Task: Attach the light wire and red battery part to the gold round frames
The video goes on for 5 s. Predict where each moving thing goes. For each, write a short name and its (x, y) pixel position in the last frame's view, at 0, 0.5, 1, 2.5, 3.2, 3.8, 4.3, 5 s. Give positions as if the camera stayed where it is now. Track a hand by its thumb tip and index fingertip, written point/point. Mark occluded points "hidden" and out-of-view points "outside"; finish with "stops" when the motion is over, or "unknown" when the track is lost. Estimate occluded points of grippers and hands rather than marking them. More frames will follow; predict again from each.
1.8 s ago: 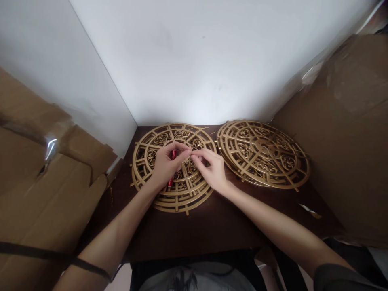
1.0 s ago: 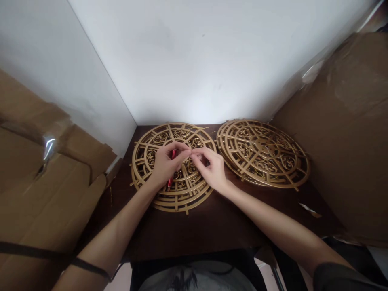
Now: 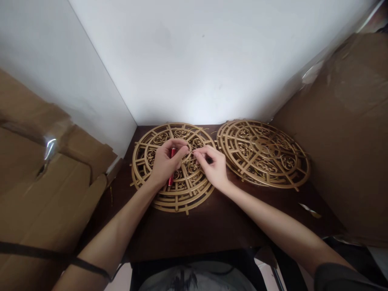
red cylindrical battery part: (172, 167) (179, 159) (187, 162) (187, 163) (174, 153) (176, 152) stops
thin light wire: (192, 151) (197, 149) (197, 147) (196, 147) (182, 165) (183, 167) stops
left hand: (187, 150)/(186, 147) (182, 157)/(175, 138) (196, 156)/(192, 151) (195, 157)/(191, 148) (174, 138)/(167, 135) (175, 139)/(166, 138) (174, 139)/(165, 138) (179, 140)/(167, 139)
right hand: (196, 153)/(194, 156) (200, 150)/(197, 151) (202, 148)/(200, 149) (205, 148)/(206, 146) (188, 169)/(181, 167) (185, 171)/(183, 172) (186, 169)/(183, 172) (186, 169)/(189, 176)

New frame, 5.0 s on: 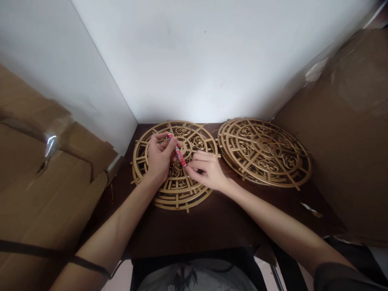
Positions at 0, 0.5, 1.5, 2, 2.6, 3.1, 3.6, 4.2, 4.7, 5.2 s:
red cylindrical battery part: (178, 151) (179, 152) (179, 153) (179, 153) (171, 154) (164, 149) stops
thin light wire: (186, 167) (189, 167) (188, 167) (186, 169) (191, 147) (186, 138) (170, 142) (169, 149) (170, 150) (175, 145)
left hand: (179, 138)/(168, 137) (180, 140)/(169, 138) (181, 141)/(171, 138) (181, 141)/(170, 138) (177, 139)/(173, 136) (167, 133)/(166, 130) (160, 131)/(154, 128) (162, 132)/(157, 130) (164, 133)/(162, 131) (164, 133)/(161, 130)
right hand: (187, 167)/(190, 175) (187, 167)/(195, 177) (189, 168)/(192, 175) (188, 168)/(193, 175) (199, 148)/(196, 146) (208, 143)/(218, 130) (193, 170)/(182, 176) (171, 156)/(166, 152) (174, 159)/(166, 156) (177, 147)/(176, 147)

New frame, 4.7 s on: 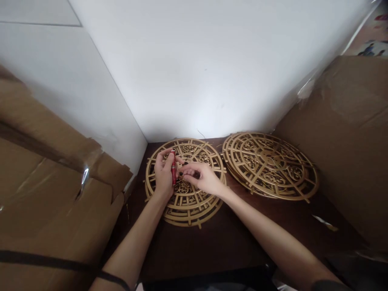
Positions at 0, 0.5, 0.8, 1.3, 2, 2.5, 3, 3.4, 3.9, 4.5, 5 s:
red cylindrical battery part: (173, 168) (173, 169) (177, 168) (178, 167) (178, 164) (178, 164) (189, 165) stops
thin light wire: (181, 168) (186, 164) (188, 162) (189, 161) (189, 162) (190, 161) (192, 158) stops
left hand: (176, 154)/(173, 152) (176, 154)/(173, 151) (177, 154)/(174, 151) (184, 157)/(180, 151) (190, 161)/(185, 155) (190, 161)/(185, 155) (194, 162)/(192, 155) (194, 163)/(191, 157) stops
right hand: (186, 177)/(178, 174) (188, 166)/(187, 165) (189, 164)/(190, 164) (190, 163)/(192, 163) (190, 163)/(191, 164) (190, 164)/(192, 164) (193, 160)/(193, 160) stops

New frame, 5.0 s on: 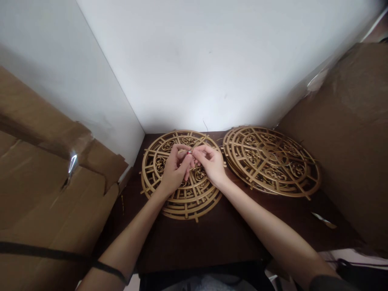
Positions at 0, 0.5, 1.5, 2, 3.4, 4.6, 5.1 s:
red cylindrical battery part: (188, 159) (188, 159) (173, 162) stops
thin light wire: (192, 151) (192, 151) (178, 177) (179, 176) (180, 166) hidden hidden
left hand: (193, 156)/(190, 152) (193, 156)/(190, 152) (174, 144)/(170, 146) (171, 145)/(167, 147) (173, 145)/(168, 147) stops
right hand: (192, 151)/(194, 154) (193, 151)/(195, 155) (179, 179)/(180, 182) (180, 177)/(183, 181) (184, 168)/(180, 170) unknown

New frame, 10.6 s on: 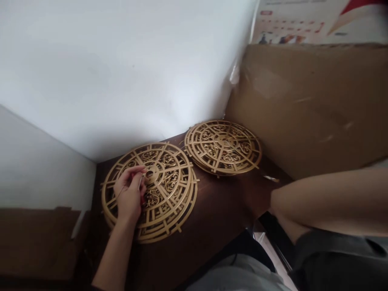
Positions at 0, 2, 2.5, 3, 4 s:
red cylindrical battery part: (142, 182) (133, 185) (134, 183) (134, 182) (143, 194)
thin light wire: hidden (156, 164) (151, 172) (155, 162) (155, 178)
left hand: (145, 173)/(144, 169) (143, 175)/(147, 173) (145, 174)/(149, 173) (143, 175)/(148, 170) (154, 175)/(155, 173)

